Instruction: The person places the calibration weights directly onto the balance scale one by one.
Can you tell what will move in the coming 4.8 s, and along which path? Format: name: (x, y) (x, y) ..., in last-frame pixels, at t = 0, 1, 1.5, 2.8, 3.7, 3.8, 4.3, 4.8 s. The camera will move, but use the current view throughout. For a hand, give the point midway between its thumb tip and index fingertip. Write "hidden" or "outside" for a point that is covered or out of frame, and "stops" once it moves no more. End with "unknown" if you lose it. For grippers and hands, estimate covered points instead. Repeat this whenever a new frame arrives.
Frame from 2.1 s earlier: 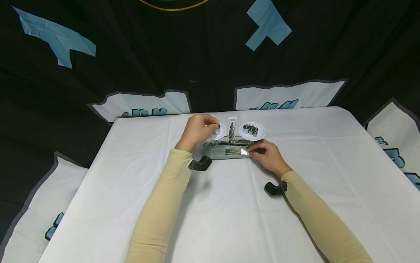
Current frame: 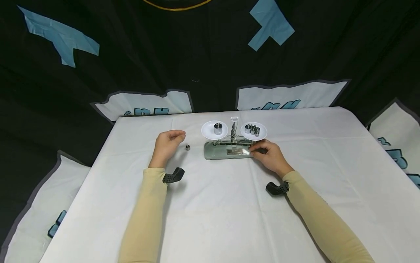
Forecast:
left hand: (180, 135) (183, 141) (183, 143) (184, 144) (185, 144) (185, 144) (185, 145) (182, 142)

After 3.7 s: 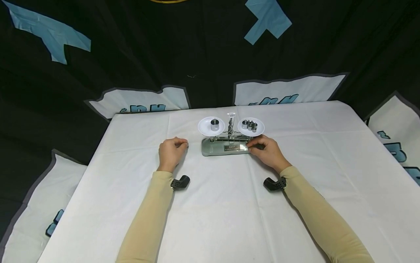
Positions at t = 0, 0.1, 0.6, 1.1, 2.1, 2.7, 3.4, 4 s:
small steel calibration weight: hidden hidden hidden hidden (193, 124) (206, 126) stops
left hand: (182, 142) (182, 142) (182, 142) (179, 139) (187, 121) (200, 123) (199, 120) (179, 124)

